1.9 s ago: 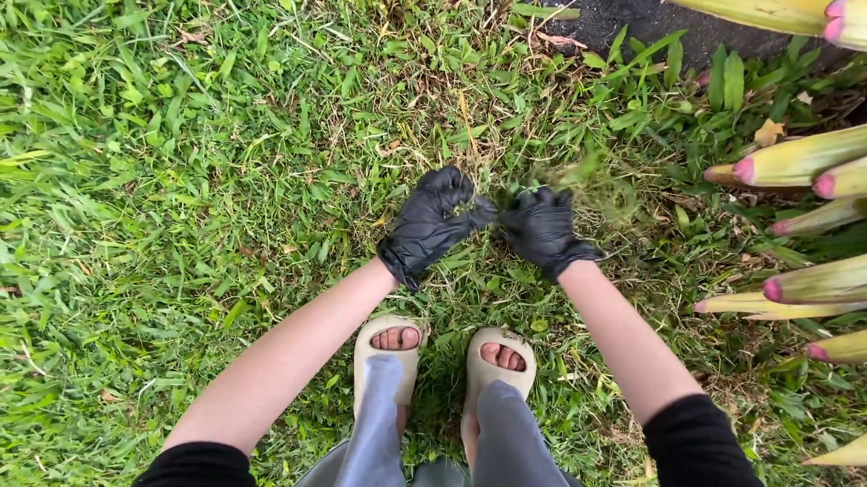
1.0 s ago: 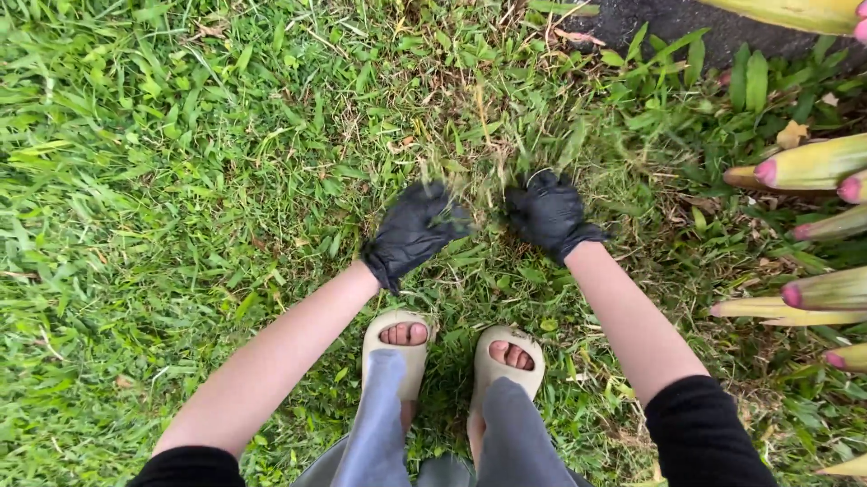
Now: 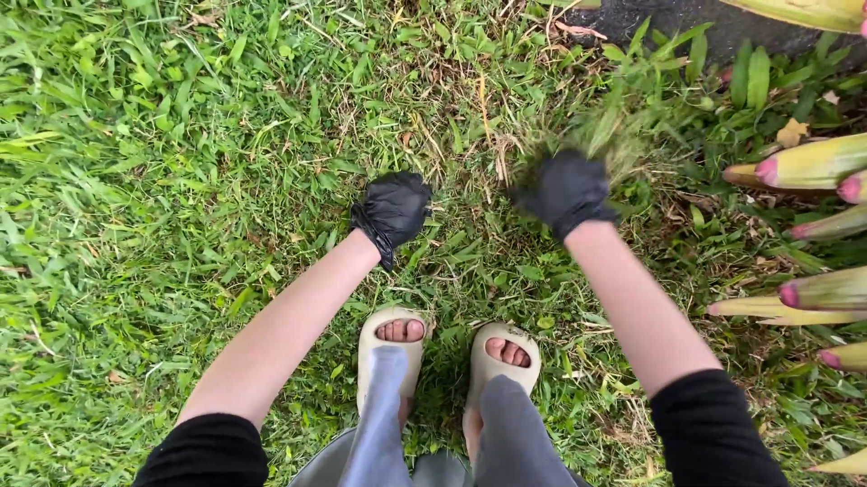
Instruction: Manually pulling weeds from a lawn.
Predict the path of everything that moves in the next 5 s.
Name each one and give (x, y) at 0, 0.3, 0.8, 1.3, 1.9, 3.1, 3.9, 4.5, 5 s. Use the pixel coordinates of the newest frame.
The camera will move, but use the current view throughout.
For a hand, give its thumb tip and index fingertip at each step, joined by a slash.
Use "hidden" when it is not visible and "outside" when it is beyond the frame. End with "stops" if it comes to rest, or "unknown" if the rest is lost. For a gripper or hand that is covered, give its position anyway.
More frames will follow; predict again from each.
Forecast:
clump of grass and weeds: (596, 142) (588, 157) (622, 199) (707, 110) hidden hidden hidden hidden hidden
clump of grass and weeds: hidden hidden hidden hidden (540, 168) (501, 167) (560, 174) (567, 174) (565, 162)
tuft of grass and weeds: hidden hidden hidden hidden (423, 155) (403, 184) (338, 104) (333, 128) (312, 178)
left hand: (412, 199)/(418, 194) (422, 213)/(419, 190) (425, 206)/(405, 198) (356, 157)/(341, 120) (423, 169)/(403, 177) (407, 211)/(389, 219) (338, 136)/(326, 105) (329, 147)/(328, 151) (308, 202)/(308, 203)
right hand: (522, 167)/(549, 169) (535, 197)/(543, 189) (609, 227)/(601, 217) (665, 150)/(720, 141) (514, 213)/(520, 205) (489, 211)/(485, 206) (535, 196)/(544, 194) (540, 196)/(547, 193) (545, 189)/(551, 188)

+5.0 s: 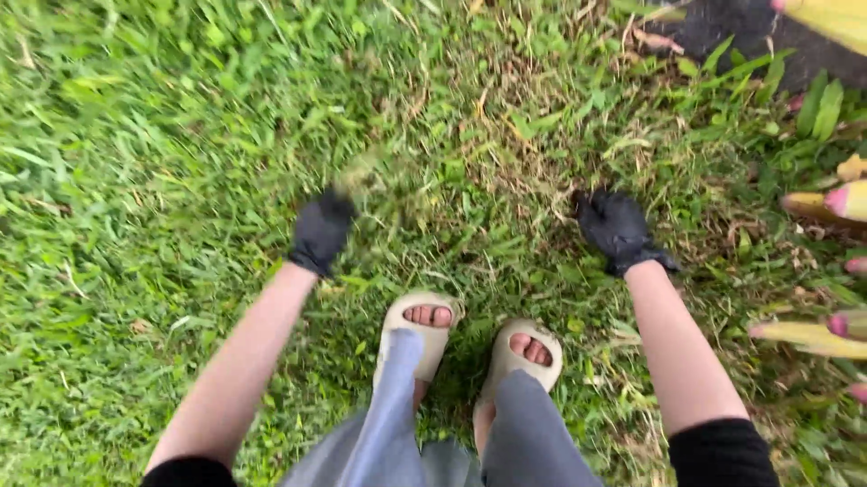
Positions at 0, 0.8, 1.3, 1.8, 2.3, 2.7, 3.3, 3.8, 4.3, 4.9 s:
clump of grass and weeds: (599, 184) (598, 196) (662, 193) (673, 212) (729, 202) (692, 149) (768, 158) hidden hidden hidden
tuft of grass and weeds: (359, 176) (337, 148) (400, 112) hidden hidden hidden hidden hidden hidden hidden
left hand: (353, 197)/(351, 200) (345, 182)/(331, 195) (423, 154)/(401, 131) (437, 198)/(420, 145) (431, 145)/(411, 111) (427, 156)/(409, 124) (430, 177)/(416, 135) (416, 157)/(402, 127) (477, 86)/(481, 55) (437, 60)/(423, 59)
right hand: (577, 208)/(582, 209) (574, 220)/(574, 213) (652, 199)/(684, 190) (619, 243)/(640, 235) (717, 190)/(740, 176) (641, 174)/(656, 171) (648, 178)/(683, 146) (585, 180)/(593, 183) (580, 194)/(603, 214) (564, 189)/(600, 215)

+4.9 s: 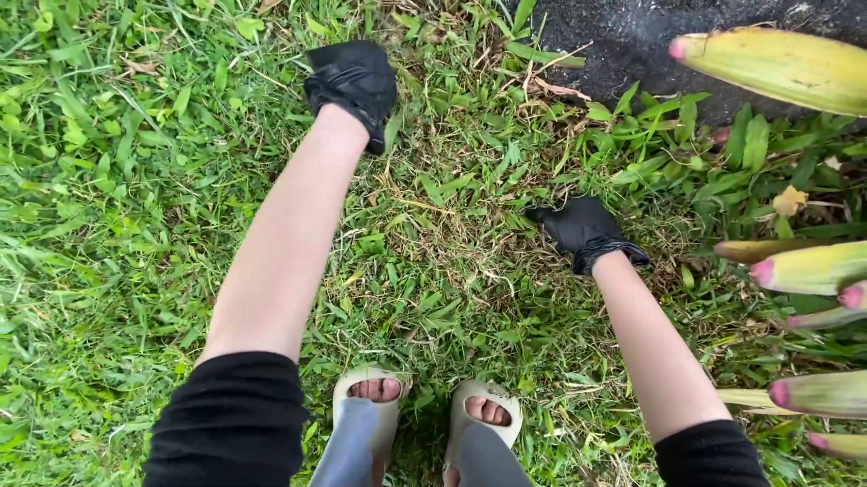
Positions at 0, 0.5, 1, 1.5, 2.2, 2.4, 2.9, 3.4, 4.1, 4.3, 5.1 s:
left hand: (380, 81)/(365, 80) (379, 90)/(363, 101) (323, 197)/(328, 188) (311, 229)/(303, 216) (246, 292)/(213, 246) (235, 341)/(210, 299) (151, 472)/(167, 441) outside/(133, 474) (243, 422)/(209, 399) (246, 406)/(238, 396) (163, 394)/(111, 377)
right hand: (526, 211)/(566, 233) (532, 211)/(566, 227) (541, 208)/(576, 231) (546, 203)/(569, 207) (530, 259)/(539, 243) (526, 325)/(536, 272) outside/(347, 475) outside/(198, 454) (219, 366)/(239, 339) (253, 346)/(252, 340) (206, 359)/(211, 339)

